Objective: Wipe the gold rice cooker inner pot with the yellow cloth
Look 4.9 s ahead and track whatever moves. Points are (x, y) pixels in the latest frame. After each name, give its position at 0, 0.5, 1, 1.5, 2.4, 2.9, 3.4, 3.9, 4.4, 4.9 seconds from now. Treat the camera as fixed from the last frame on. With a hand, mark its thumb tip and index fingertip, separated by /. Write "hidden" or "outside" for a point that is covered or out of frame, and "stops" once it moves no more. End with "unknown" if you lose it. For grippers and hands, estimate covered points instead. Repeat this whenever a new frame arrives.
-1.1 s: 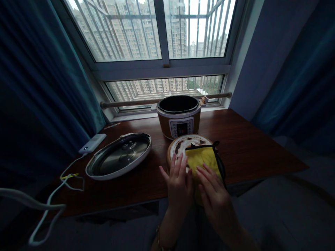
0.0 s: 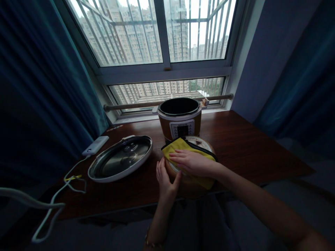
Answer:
gold rice cooker inner pot: (191, 172) (190, 164) (190, 164) (190, 165) (191, 166) (191, 167) (192, 173) (198, 162) (260, 156) (252, 149)
yellow cloth with black trim: (187, 155) (207, 146) (214, 176) (215, 172) (212, 198) (219, 188) (226, 190) (234, 172) (249, 131) (237, 132)
left hand: (178, 170)/(165, 158) (179, 171)/(164, 159) (179, 171)/(164, 158) (179, 171)/(164, 158) (170, 198)/(168, 191) (176, 205)/(178, 198) (167, 193)/(164, 181) (171, 172)/(174, 171) (248, 182)/(246, 186) (251, 167)/(253, 172)
right hand: (178, 163)/(169, 157) (195, 136)/(193, 137) (219, 168)/(216, 161) (221, 166)/(216, 159) (217, 196)/(217, 184) (210, 199)/(207, 196) (218, 207)/(215, 207) (232, 185)/(229, 184) (237, 118)/(238, 116) (229, 124)/(229, 123)

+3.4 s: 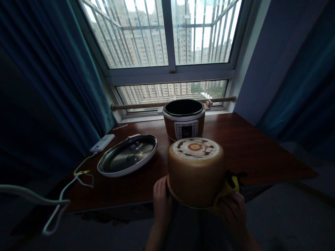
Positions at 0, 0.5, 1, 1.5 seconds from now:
gold rice cooker inner pot: (196, 172) (202, 161) (262, 156) (254, 150)
yellow cloth with black trim: (228, 188) (236, 170) (251, 132) (240, 133)
left hand: (171, 189)/(168, 178) (175, 170)/(178, 168) (250, 180)/(248, 184) (253, 167)/(255, 172)
right hand: (220, 205)/(217, 204) (234, 182)/(232, 181) (240, 119)/(241, 118) (232, 125)/(232, 125)

